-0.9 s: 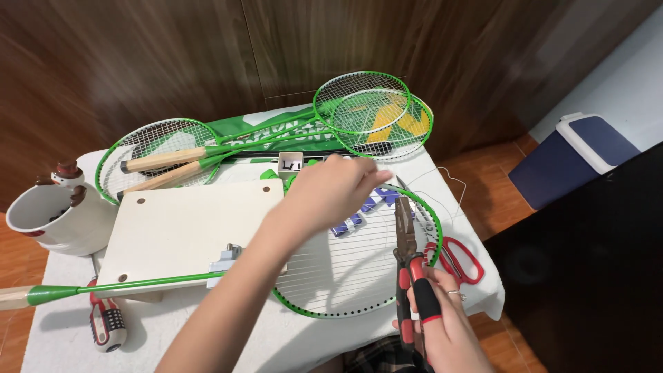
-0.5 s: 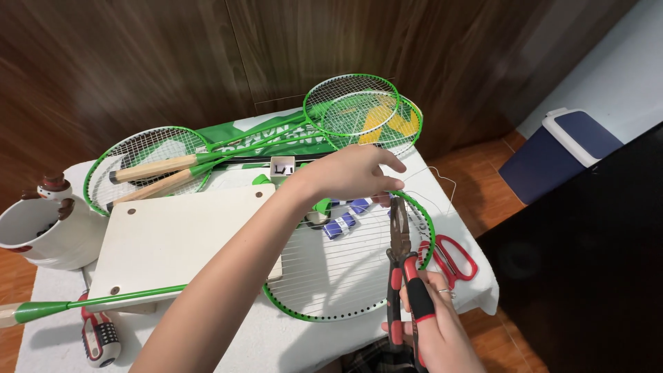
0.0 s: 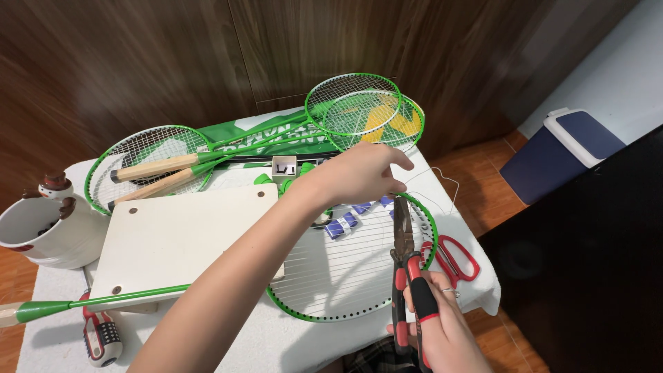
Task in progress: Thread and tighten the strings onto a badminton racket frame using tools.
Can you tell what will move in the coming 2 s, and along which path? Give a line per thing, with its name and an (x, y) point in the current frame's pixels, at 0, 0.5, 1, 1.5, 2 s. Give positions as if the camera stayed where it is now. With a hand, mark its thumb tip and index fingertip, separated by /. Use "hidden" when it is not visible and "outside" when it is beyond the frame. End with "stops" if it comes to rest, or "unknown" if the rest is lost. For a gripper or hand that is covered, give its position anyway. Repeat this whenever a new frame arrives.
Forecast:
red and black pliers: (406, 261) (402, 260) (398, 259) (382, 287) hidden
thin white racket string: (433, 170) (433, 174) (436, 173) (411, 185) (385, 222)
left hand: (402, 189)/(409, 166) (387, 186)/(421, 170) (384, 185)/(418, 172) (380, 179)/(421, 148) (340, 213)/(340, 169)
right hand: (417, 285)/(403, 290) (414, 277)/(401, 296) (400, 283)/(386, 279) (392, 309)/(376, 310) (331, 356)/(324, 344)

